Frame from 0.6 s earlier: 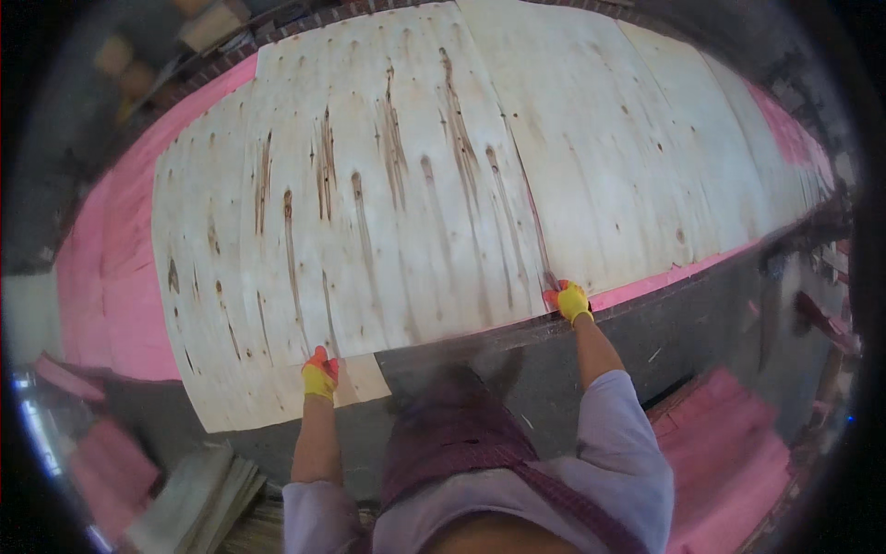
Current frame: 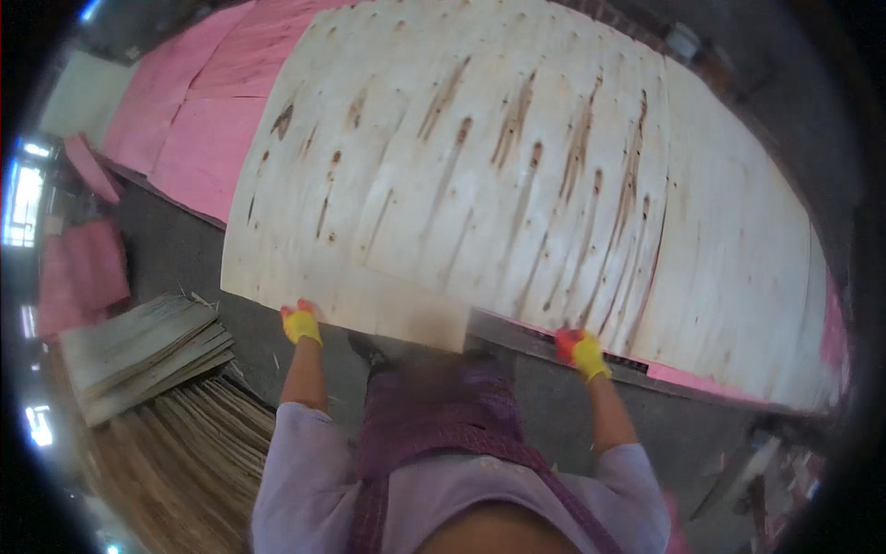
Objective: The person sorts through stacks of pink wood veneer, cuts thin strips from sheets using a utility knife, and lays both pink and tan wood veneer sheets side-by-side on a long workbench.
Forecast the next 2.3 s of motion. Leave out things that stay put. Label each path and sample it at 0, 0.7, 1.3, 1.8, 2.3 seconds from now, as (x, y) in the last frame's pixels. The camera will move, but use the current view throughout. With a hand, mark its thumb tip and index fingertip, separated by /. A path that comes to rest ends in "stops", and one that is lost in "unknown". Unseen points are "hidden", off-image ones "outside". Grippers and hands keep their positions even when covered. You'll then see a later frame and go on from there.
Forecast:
tan veneer sheet with long brown streaks: (554, 187) (446, 121) stops
tan veneer sheet with dark knots: (353, 166) (221, 165) (296, 87) (298, 95) (272, 96)
red utility knife: (565, 339) (393, 361) (376, 241) (403, 254) (410, 244)
left hand: (295, 303)/(294, 309) (175, 259)/(173, 248) (215, 207)/(212, 204) (233, 210)/(226, 216) (188, 245)/(189, 247)
right hand: (556, 336)/(561, 342) (388, 338)/(389, 351) (359, 240)/(370, 245) (392, 258)/(414, 257) (410, 231)/(405, 242)

